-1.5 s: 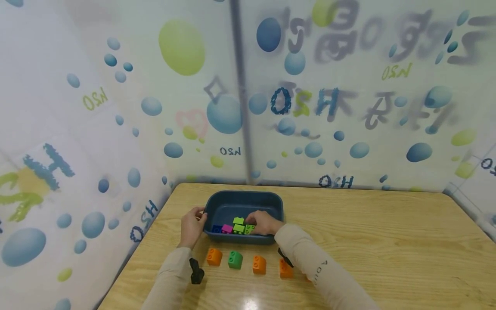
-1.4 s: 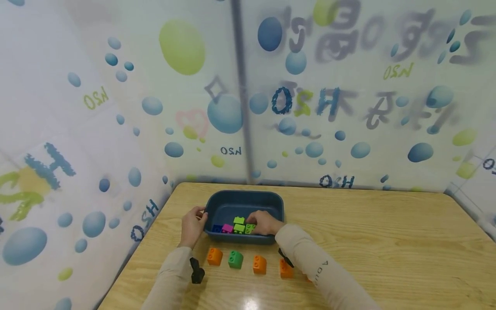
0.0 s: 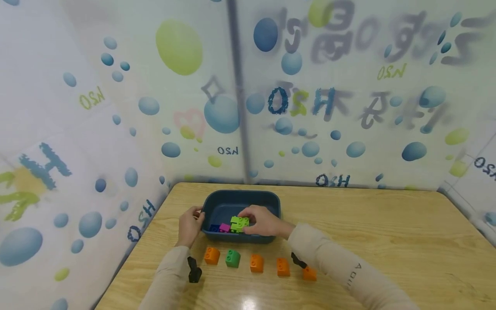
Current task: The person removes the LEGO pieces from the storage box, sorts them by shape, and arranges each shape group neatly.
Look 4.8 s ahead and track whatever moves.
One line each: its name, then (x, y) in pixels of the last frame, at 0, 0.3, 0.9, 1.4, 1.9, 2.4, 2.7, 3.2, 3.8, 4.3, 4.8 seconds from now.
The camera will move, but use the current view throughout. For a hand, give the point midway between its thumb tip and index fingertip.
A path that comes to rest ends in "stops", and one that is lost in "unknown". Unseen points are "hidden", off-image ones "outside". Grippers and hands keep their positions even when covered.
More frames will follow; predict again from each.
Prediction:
lime green square brick: (243, 223) (232, 241) (220, 273) (217, 288) (215, 288) (214, 288) (211, 287) (208, 284) stops
right hand: (236, 225) (226, 241) (213, 276) (209, 290) (206, 290) (212, 289) (209, 288) (205, 285) (205, 285) (207, 284) (214, 271)

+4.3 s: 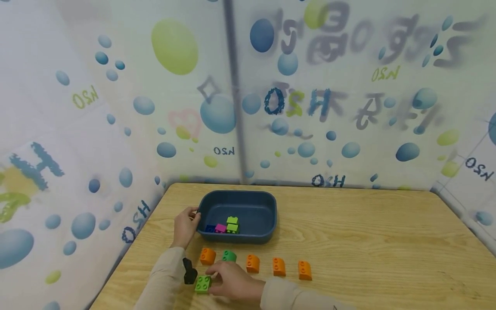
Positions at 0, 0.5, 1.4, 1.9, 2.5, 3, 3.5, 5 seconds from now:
right hand: (202, 285) (210, 272) (201, 285) (201, 288) (202, 285) (213, 253) (223, 222) (225, 229)

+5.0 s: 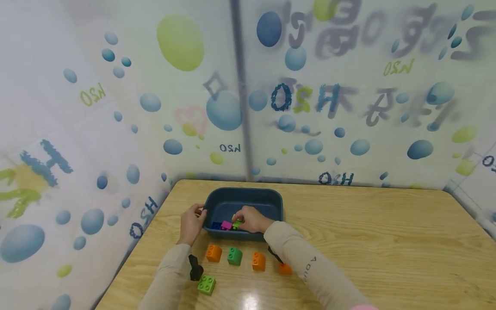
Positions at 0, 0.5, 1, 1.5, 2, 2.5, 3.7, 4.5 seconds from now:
lime green square brick: (237, 226) (239, 226) (240, 225) (241, 224) (242, 220) (242, 219) (234, 279) (231, 287)
right hand: (231, 226) (234, 227) (234, 227) (236, 225) (236, 221) (235, 219) (227, 278) (228, 289)

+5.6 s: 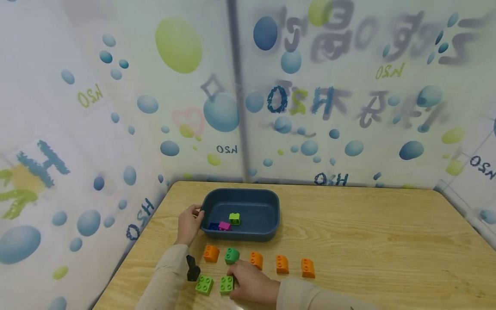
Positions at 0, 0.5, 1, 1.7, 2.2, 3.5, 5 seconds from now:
right hand: (224, 288) (224, 288) (224, 289) (225, 282) (228, 249) (231, 213) (230, 222)

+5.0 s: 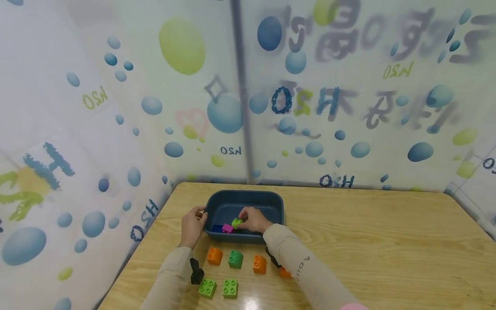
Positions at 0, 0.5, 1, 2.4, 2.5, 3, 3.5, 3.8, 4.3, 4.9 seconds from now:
lime green square brick: (237, 223) (239, 223) (241, 221) (240, 259) (244, 265) (258, 294) stops
right hand: (234, 223) (234, 224) (236, 221) (236, 260) (238, 266) (251, 292) stops

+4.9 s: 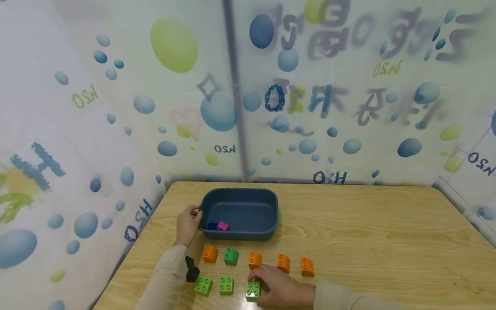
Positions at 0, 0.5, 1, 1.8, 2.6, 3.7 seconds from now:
right hand: (247, 292) (246, 293) (247, 285) (238, 230) (223, 221) (217, 228)

